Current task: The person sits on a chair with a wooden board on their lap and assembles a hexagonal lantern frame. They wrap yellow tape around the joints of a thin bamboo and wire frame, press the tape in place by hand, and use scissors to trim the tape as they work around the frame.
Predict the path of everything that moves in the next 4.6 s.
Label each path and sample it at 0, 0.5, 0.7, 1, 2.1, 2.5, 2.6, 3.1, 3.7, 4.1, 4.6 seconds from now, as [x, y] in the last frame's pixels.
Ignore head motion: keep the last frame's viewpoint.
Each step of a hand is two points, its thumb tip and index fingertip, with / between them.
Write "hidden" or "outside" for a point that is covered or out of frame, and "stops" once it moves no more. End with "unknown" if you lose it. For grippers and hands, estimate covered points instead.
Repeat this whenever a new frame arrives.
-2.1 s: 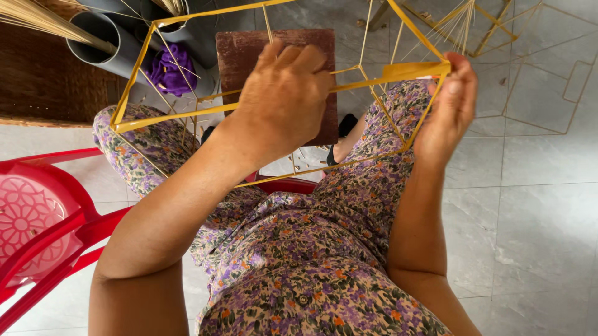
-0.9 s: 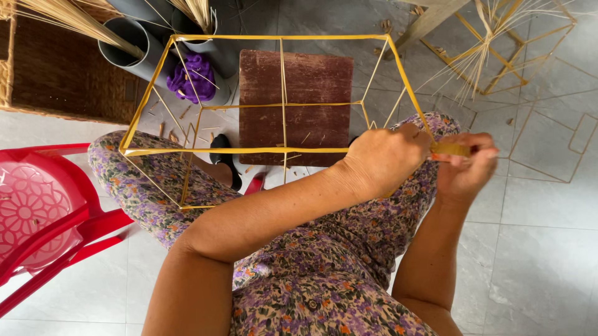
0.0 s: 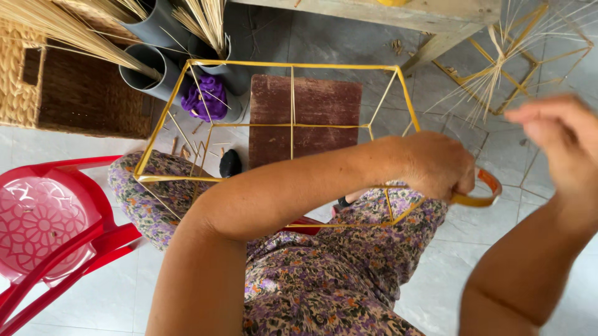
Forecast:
bamboo lantern frame with yellow tape: [285, 135] [290, 148] [286, 145] [284, 137] [263, 106] [266, 105] [267, 106] [269, 103] [263, 109] [272, 119] [283, 133]
narrow roll of yellow tape: [475, 188] [450, 238] hidden hidden [443, 179] [456, 175] [458, 174] [458, 178] [392, 74] [370, 133] [413, 126]
large metal scissors: hidden outside outside outside [417, 253] [406, 236] [406, 234] [404, 227] [410, 178] [390, 174] [385, 206]
left hand: [445, 203]/[446, 198] [441, 240]/[434, 237] [433, 239]/[446, 232] [427, 227]/[432, 225] [412, 193]/[426, 188] [420, 191]/[435, 183] [420, 191]/[437, 182] [427, 169]/[432, 181] [381, 110]/[383, 99] [367, 160]/[372, 141] [413, 152]/[419, 137]
right hand: [526, 122]/[518, 114] [337, 4]/outside outside [338, 9]/outside [403, 277]/[413, 240] [386, 251]/[408, 220] [386, 250]/[409, 219] [385, 237]/[408, 210] [385, 186]/[398, 170] [368, 184]/[377, 169] [364, 224]/[374, 204]

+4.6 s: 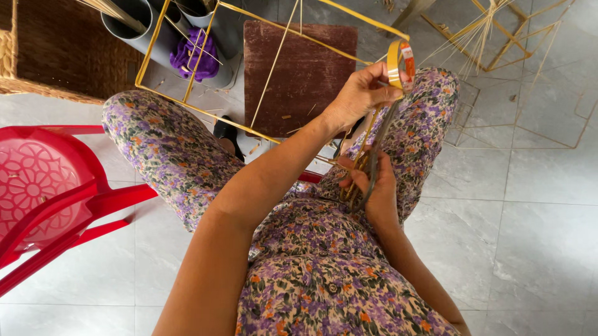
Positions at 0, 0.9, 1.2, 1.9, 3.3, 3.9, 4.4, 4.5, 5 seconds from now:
bamboo lantern frame with yellow tape: [276, 75] [283, 51] [287, 43] outside [374, 36] [362, 50] [351, 38] [352, 39] [364, 47]
narrow roll of yellow tape: [400, 67] [366, 32] [314, 66] [60, 46] [211, 89] [265, 117] [243, 109] [238, 106] [169, 122]
large metal scissors: [377, 149] [476, 80] [482, 66] outside outside outside outside outside [540, 43]
left hand: [401, 93]/[406, 78] [363, 109]/[357, 90] [336, 135]/[322, 127] [169, 102]/[140, 96] [250, 111]/[239, 98] [283, 137]/[280, 123] [265, 128]/[260, 114] [263, 126]/[257, 113] [216, 166]/[206, 156]
right hand: [357, 168]/[366, 150] [408, 117]/[452, 81] [416, 91]/[483, 61] outside outside outside outside outside outside

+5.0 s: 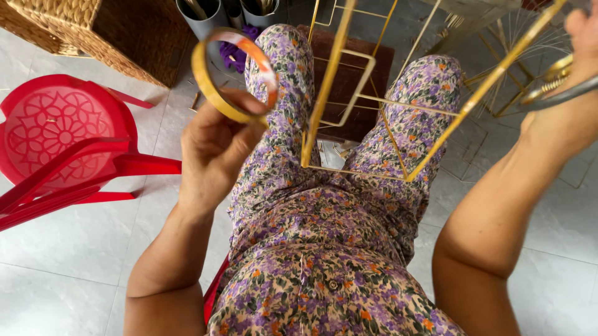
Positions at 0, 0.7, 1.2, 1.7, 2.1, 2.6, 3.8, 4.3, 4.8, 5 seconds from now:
bamboo lantern frame with yellow tape: [402, 65] [402, 56] [402, 56] [402, 56] [402, 56] [392, 70] [377, 66] [374, 66] [369, 66] [364, 69]
narrow roll of yellow tape: [235, 76] [391, 166] [389, 122] [395, 124] [473, 151] [481, 127] [439, 115] [441, 124] [448, 131] [451, 133]
large metal scissors: [561, 86] [491, 157] [489, 148] [497, 121] [584, 147] [541, 138] [512, 123] [513, 127] [524, 138] [533, 141]
left hand: [262, 128]/[258, 115] [348, 156]/[381, 130] [339, 95]/[357, 69] [348, 89]/[358, 63] [353, 89]/[354, 71] [347, 92]/[344, 76] [372, 114]/[393, 89] [418, 125]/[427, 103] [425, 117]/[419, 106] [477, 123]/[474, 115]
right hand: [587, 42]/[582, 15] [452, 192]/[431, 142] [422, 149]/[441, 122] [431, 131]/[443, 105] [521, 151]/[539, 113] [491, 139]/[529, 119] [459, 131]/[481, 112] [457, 134]/[479, 117] [470, 141]/[497, 124] [473, 143]/[506, 126]

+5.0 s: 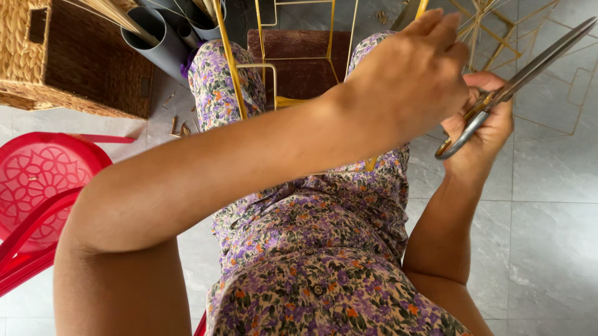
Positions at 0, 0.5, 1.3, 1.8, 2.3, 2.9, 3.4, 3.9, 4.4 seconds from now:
bamboo lantern frame with yellow tape: [316, 58] [316, 58] [312, 58] [312, 59] [325, 61] [348, 27] [327, 46] stops
narrow roll of yellow tape: [419, 104] [426, 107] [438, 113] [462, 104] [340, 88] [142, 62] [289, 171] [329, 186] [348, 160]
large metal scissors: [500, 95] [514, 140] [399, 176] [400, 159] [449, 117] outside [511, 142] [407, 173] [446, 165]
left hand: [434, 90]/[430, 82] [421, 102]/[433, 86] [429, 100]/[448, 78] [461, 96]/[454, 76] unknown
right hand: [441, 109]/[472, 84] [448, 141]/[483, 120] [385, 202]/[375, 164] [384, 170]/[376, 135] [404, 111]/[423, 101] outside [495, 138]/[480, 96] [364, 202]/[360, 146] [383, 182]/[397, 145]

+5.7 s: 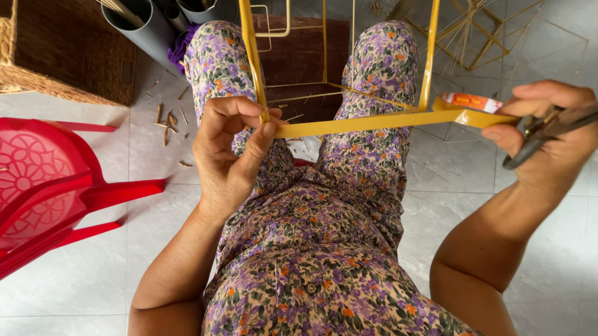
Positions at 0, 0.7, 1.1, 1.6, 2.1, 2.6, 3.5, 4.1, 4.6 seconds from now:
bamboo lantern frame with yellow tape: [338, 47] [336, 49] [336, 47] [330, 44] [328, 45] [315, 46] [311, 46] [315, 44] [324, 42]
narrow roll of yellow tape: [477, 110] [433, 91] [426, 94] [424, 96] [424, 101] [438, 119] [459, 115] [513, 70] hidden
large metal scissors: [551, 126] [505, 84] [505, 83] [492, 88] [497, 97] [501, 115] [400, 164] [401, 156] [455, 138]
left hand: [270, 127]/[257, 115] [286, 139]/[302, 117] [305, 129]/[296, 117] [393, 119]/[400, 87] [395, 121]/[386, 98] [432, 112]/[434, 95] [419, 100]/[434, 95] [471, 72]/[486, 61] outside
right hand: [491, 130]/[532, 95] [454, 99]/[479, 68] [449, 97]/[473, 72] [439, 103]/[458, 78] [443, 108]/[468, 84] [437, 124]/[483, 104] [386, 197]/[374, 159] [381, 176]/[375, 152] [411, 118]/[435, 113]

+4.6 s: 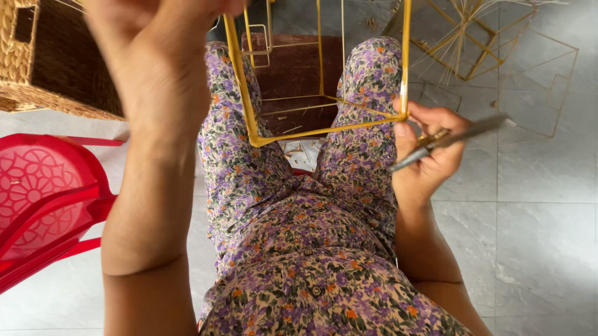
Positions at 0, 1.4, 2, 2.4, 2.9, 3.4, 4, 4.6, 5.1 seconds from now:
bamboo lantern frame with yellow tape: [320, 54] [342, 35] [334, 51] [323, 43] [329, 42] [309, 30] [309, 30] [313, 24] [320, 38]
narrow roll of yellow tape: hidden [237, 58] [227, 49] [208, 37] [189, 44] [326, 141] [309, 91] [322, 87] [440, 81]
large metal scissors: [448, 140] outside [428, 48] [414, 24] [426, 11] [404, 107] [404, 72] [416, 57] [510, 71]
left hand: outside/[206, 7] [263, 87]/[256, 81] [251, 84]/[245, 76] [231, 72]/[226, 61] [213, 82]/[210, 70] [301, 183]/[301, 172] [236, 85]/[223, 55] [266, 86]/[251, 65] [267, 80]/[249, 69]
right hand: [405, 122]/[428, 117] outside [387, 65]/[399, 46] [386, 22]/outside outside [374, 143]/[371, 95] [351, 104]/[367, 66] [359, 86]/[372, 53] [463, 74]/[486, 39]

